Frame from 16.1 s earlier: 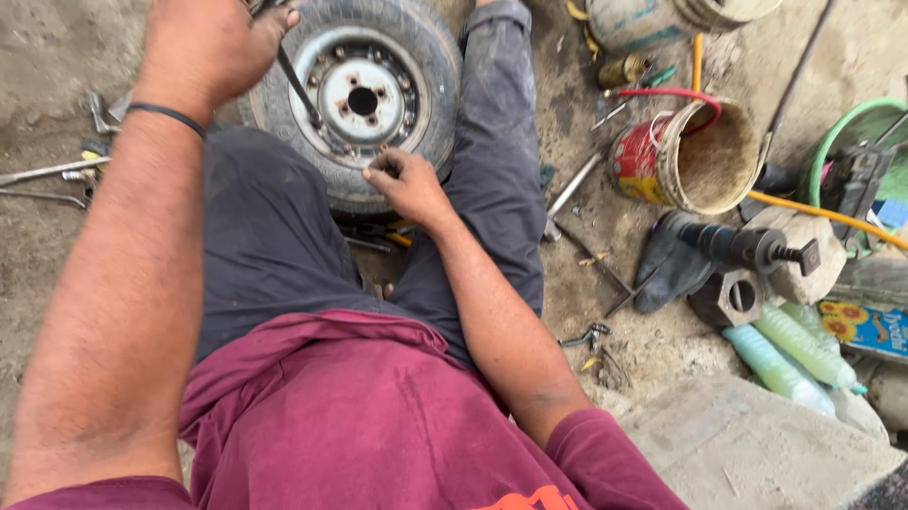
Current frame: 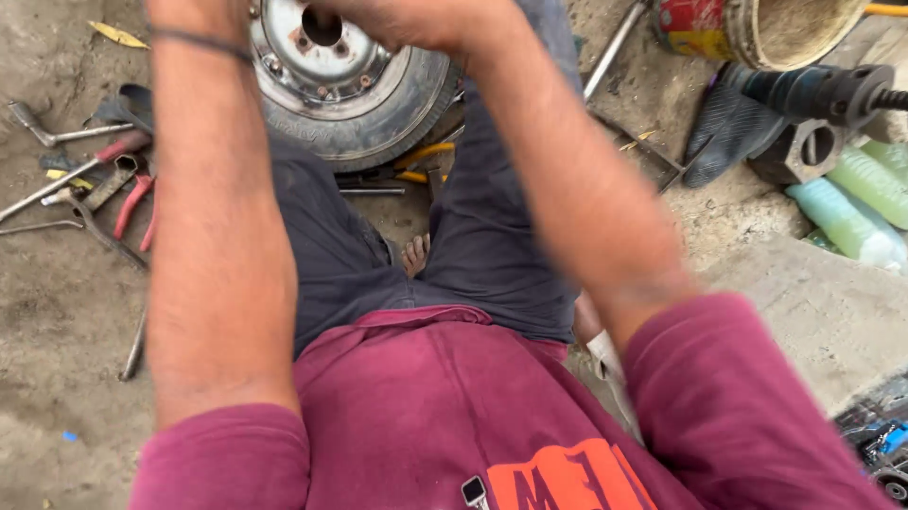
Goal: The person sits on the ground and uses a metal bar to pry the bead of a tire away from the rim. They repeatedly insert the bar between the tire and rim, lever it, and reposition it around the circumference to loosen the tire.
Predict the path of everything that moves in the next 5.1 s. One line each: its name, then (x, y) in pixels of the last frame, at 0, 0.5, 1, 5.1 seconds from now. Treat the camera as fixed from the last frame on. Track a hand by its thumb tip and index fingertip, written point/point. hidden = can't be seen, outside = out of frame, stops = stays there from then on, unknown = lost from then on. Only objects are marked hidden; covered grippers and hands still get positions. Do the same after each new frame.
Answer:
right hand: (304, 7)/(326, 24) (523, 169)/(525, 161) (605, 141)/(601, 152) (422, 75)/(423, 69)

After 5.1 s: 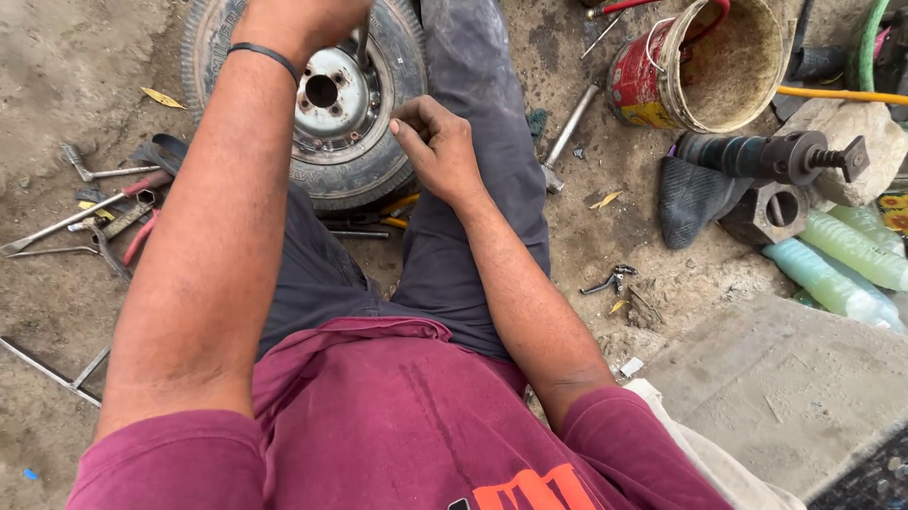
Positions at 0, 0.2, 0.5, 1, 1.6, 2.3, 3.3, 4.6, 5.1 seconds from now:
dark rusty T-handle socket wrench: hidden hidden outside outside hidden hidden (437, 7) outside (377, 40)
right hand: (393, 123)/(395, 120) (389, 129)/(396, 125) (386, 133)/(392, 127) (386, 139)/(390, 130) (383, 147)/(390, 138) outside outside/(447, 14) outside (377, 93)/(371, 112)

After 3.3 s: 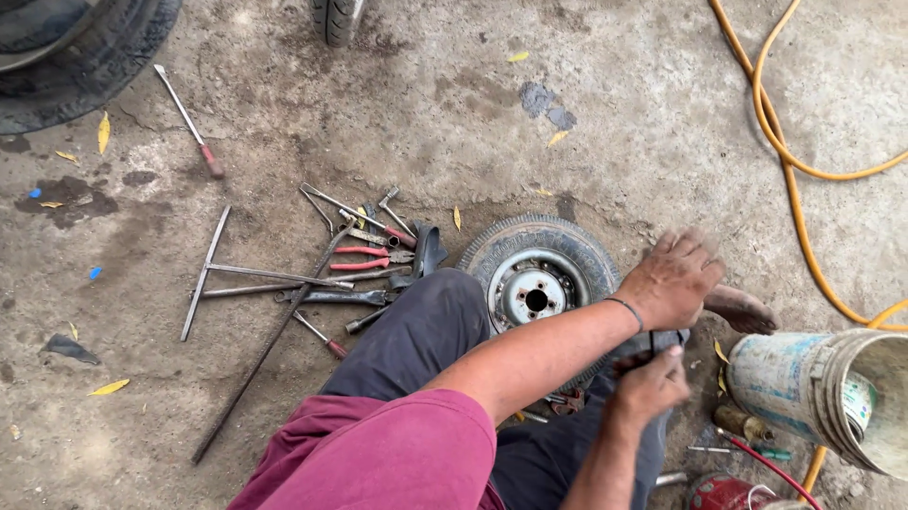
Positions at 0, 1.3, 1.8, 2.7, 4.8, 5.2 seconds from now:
dark rusty T-handle socket wrench: (655, 340) (678, 301) (614, 321) (628, 277) (600, 325) (569, 322)
left hand: (700, 290)/(713, 267) (657, 325)/(659, 318) (660, 320)/(659, 293) (640, 284)/(639, 226) (548, 312)/(566, 294) (530, 348)/(538, 343)
right hand: (677, 343)/(648, 344) (699, 305)/(681, 299) (592, 343)/(573, 345) (668, 341)/(656, 332) (604, 331)/(613, 335) (569, 350)/(579, 356)

